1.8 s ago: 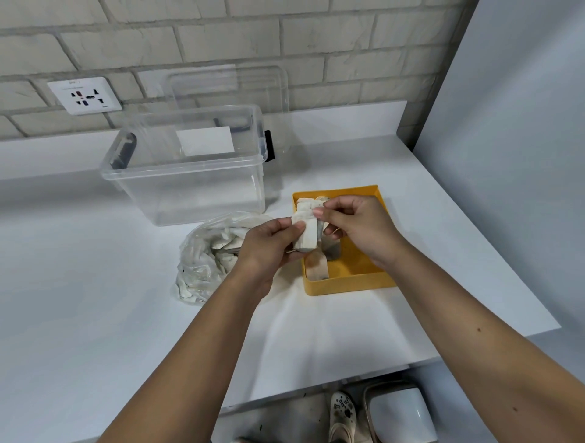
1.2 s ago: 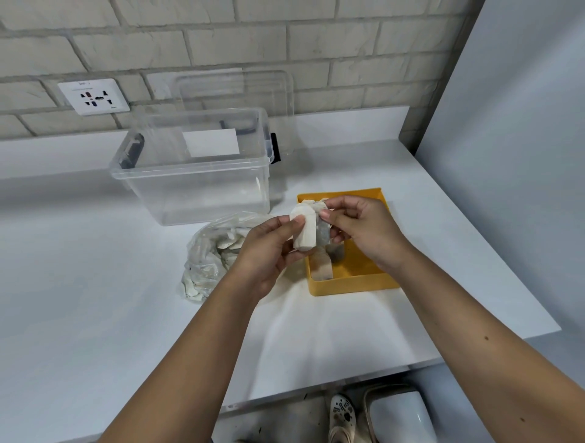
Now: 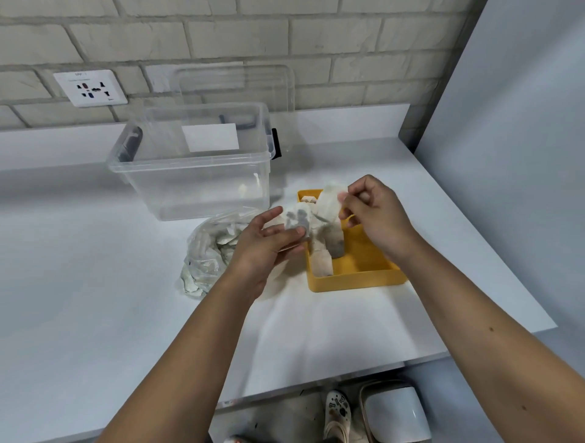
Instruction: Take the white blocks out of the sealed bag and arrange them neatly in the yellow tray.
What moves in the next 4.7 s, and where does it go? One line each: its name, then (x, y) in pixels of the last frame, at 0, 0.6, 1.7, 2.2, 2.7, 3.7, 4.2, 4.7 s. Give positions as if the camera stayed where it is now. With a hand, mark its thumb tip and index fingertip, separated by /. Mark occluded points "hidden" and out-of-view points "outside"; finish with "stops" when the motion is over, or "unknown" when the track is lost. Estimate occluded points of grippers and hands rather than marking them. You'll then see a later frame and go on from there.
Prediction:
white block: (329, 204) (336, 247) (337, 249) hidden hidden hidden hidden hidden
white block with grey patch: (297, 221) (296, 225) (339, 215) (337, 255) (336, 252) hidden hidden hidden
white block: hidden hidden (308, 223) (296, 222) (305, 229) (340, 260) (340, 260) hidden
left hand: (304, 231)/(285, 208) (294, 229)/(297, 225) (299, 219)/(303, 223) (293, 220)/(294, 220) (303, 225)/(301, 229) (303, 224)/(305, 226) (272, 212)/(274, 214) (230, 241)/(235, 237)
right hand: (342, 194)/(348, 197) (338, 236)/(344, 236) (347, 208)/(351, 211) (340, 253)/(345, 248) (337, 237)/(348, 226) (341, 258)/(345, 254) (328, 231)/(338, 221) (259, 240)/(249, 235)

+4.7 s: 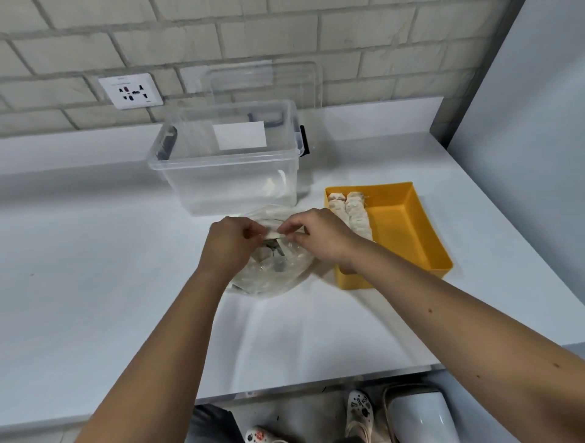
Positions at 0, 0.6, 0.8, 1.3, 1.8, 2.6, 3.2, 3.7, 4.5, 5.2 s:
white block: hidden hidden hidden (257, 213) (250, 218) (297, 210) (340, 214) (339, 217) (354, 224) (380, 251)
white block: hidden hidden hidden (242, 201) (235, 209) (283, 196) (325, 203) (325, 206) (342, 210) (330, 216)
white block: hidden hidden hidden hidden hidden (356, 213) (372, 258) (373, 258) (373, 260) hidden
left hand: (260, 237)/(265, 232) (268, 233)/(269, 234) (267, 234)/(267, 236) (242, 214)/(248, 218) (237, 222)/(243, 223) (282, 209)/(287, 212) (321, 214)/(327, 215) (321, 217)/(328, 218) (340, 216)/(344, 220) (323, 216)/(323, 218)
right hand: (288, 236)/(278, 231) (294, 234)/(290, 229) (295, 228)/(291, 224) (280, 201)/(277, 207) (276, 252)/(281, 246) (359, 216)/(360, 210) (377, 266)/(373, 254) (368, 260)/(370, 247) (364, 219)/(371, 214) (385, 242)/(384, 237)

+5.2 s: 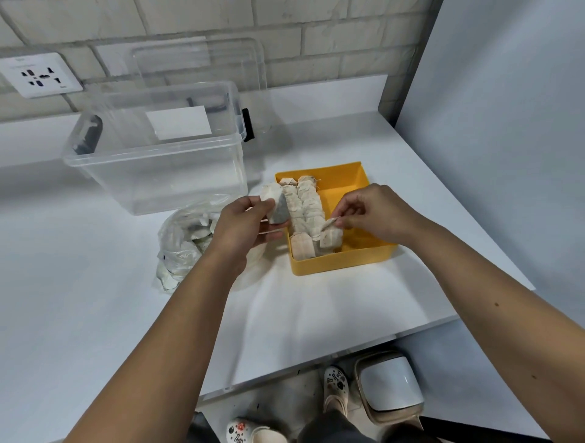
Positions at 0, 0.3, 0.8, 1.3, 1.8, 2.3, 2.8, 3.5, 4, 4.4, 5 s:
white block: (275, 203) (279, 205) (291, 214) (324, 239) (323, 241) (320, 242) hidden hidden hidden hidden hidden
white block: hidden hidden hidden hidden hidden hidden hidden hidden (201, 222) (179, 210) (179, 207)
left hand: (270, 203)/(271, 205) (273, 205)/(277, 209) (287, 208)/(287, 211) (281, 206)/(283, 208) (280, 207)/(283, 208) (218, 194)/(223, 194) (200, 217)/(205, 216) (187, 245)/(204, 244) (197, 220)/(187, 237) (177, 218)/(172, 232) (175, 216)/(175, 226)
right hand: (336, 224)/(333, 219) (329, 241)/(327, 236) (317, 201)/(317, 203) (329, 236)/(335, 237) (326, 239)/(333, 240) (273, 213)/(276, 206) (230, 232)/(222, 228) (203, 254)/(208, 245) (207, 226)/(210, 217) (207, 259)/(213, 256) (230, 223)/(229, 227)

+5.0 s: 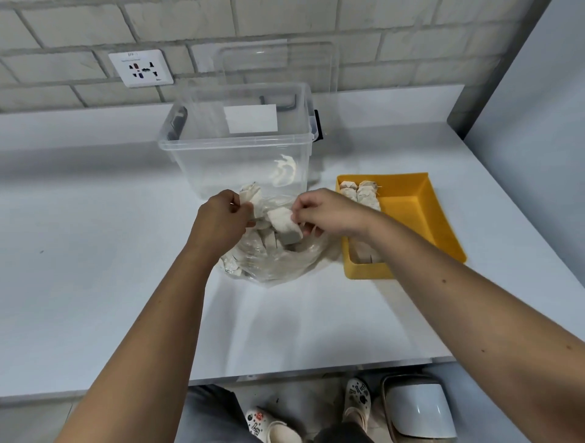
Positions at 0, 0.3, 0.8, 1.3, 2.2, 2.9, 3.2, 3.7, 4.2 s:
white block: (250, 196) (268, 198) (250, 189) (246, 191) (251, 191) hidden hidden hidden hidden
white block: (285, 226) (282, 204) (259, 207) (256, 208) hidden hidden hidden hidden hidden
white block: hidden hidden hidden (294, 214) (267, 200) (286, 190) (333, 189) (359, 195) (357, 199)
white block: hidden hidden hidden hidden hidden (326, 206) (403, 177) (390, 202) (384, 195)
left hand: (245, 204)/(245, 214) (261, 193)/(274, 204) (252, 201)/(253, 206) (246, 203)/(252, 207) (260, 207)/(265, 206) (276, 195)/(284, 198) (322, 191)/(328, 195) (349, 198)/(354, 201) (348, 201)/(350, 205)
right hand: (294, 217)/(293, 221) (294, 197)/(295, 200) (274, 239)/(286, 246) (301, 223)/(309, 223) (291, 245)/(285, 242) (323, 205)/(329, 205) (398, 174)/(402, 170) (398, 195)/(390, 191) (392, 181)/(389, 180)

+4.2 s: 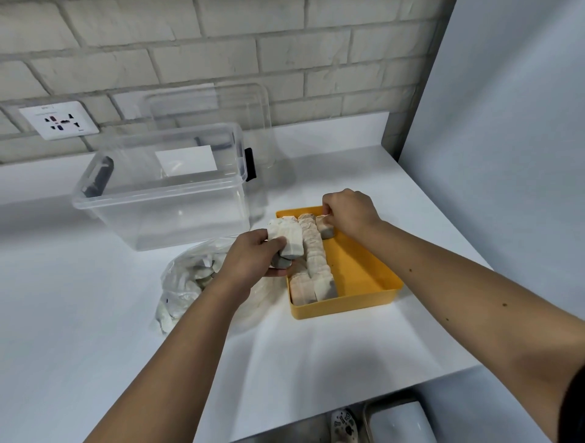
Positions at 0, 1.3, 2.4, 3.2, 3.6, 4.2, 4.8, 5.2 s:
white block: hidden hidden hidden (296, 228) (294, 233) (294, 236) (324, 229) (331, 241)
white block: hidden (287, 239) (303, 241) (314, 240) (329, 228) (328, 232) hidden hidden
white block: (290, 238) (329, 229) (325, 221) (325, 221) hidden hidden hidden hidden
left hand: (282, 240)/(286, 243) (285, 233)/(282, 243) (298, 236)/(301, 244) (295, 227)/(296, 228) (284, 228)/(287, 231) (284, 232)/(286, 234) (301, 232)/(303, 236) (285, 235)/(289, 238)
right hand: (330, 211)/(327, 210) (335, 226)/(336, 227) (307, 244)/(312, 240) (323, 240)/(325, 237) (338, 222)/(339, 224) (334, 228)/(338, 232) (328, 225)/(332, 223) (335, 235)/(338, 234)

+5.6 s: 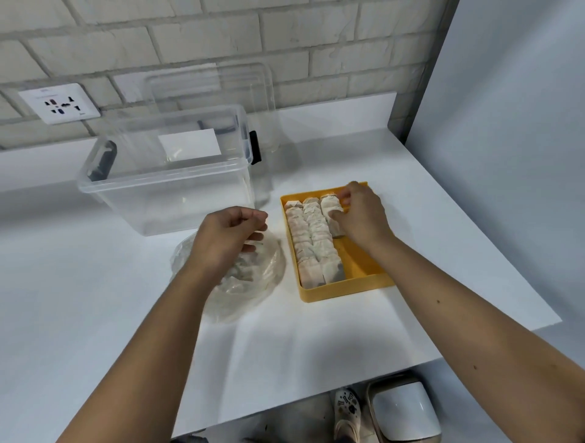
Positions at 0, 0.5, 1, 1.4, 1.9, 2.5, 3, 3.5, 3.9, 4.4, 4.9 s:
white block with grey patch: hidden hidden hidden hidden (236, 236) (264, 227) (272, 219) (296, 232) (288, 230) stops
white block: hidden hidden hidden hidden hidden (285, 242) (300, 235) (318, 241) (342, 226) (341, 222) (337, 222)
white block: hidden hidden hidden hidden hidden hidden (245, 214) (277, 222) (270, 216) (272, 217) (275, 218)
left hand: (259, 216)/(264, 218) (210, 248)/(218, 245) (221, 267)/(217, 242) (223, 265)/(217, 242) (217, 251)/(221, 242) (259, 269)/(249, 269) (242, 221)/(247, 229) (293, 230)/(292, 230) (286, 223)/(287, 225) (287, 223)/(287, 226) (291, 224)/(291, 226)
right hand: (330, 211)/(338, 198) (233, 254)/(224, 257) (230, 246)/(223, 240) (230, 247)/(237, 247) (242, 232)/(255, 239) (273, 224)/(282, 235) (292, 218)/(287, 224) (312, 242)/(309, 231) (340, 217)/(340, 215) (351, 214)/(352, 221) (344, 217)/(347, 225)

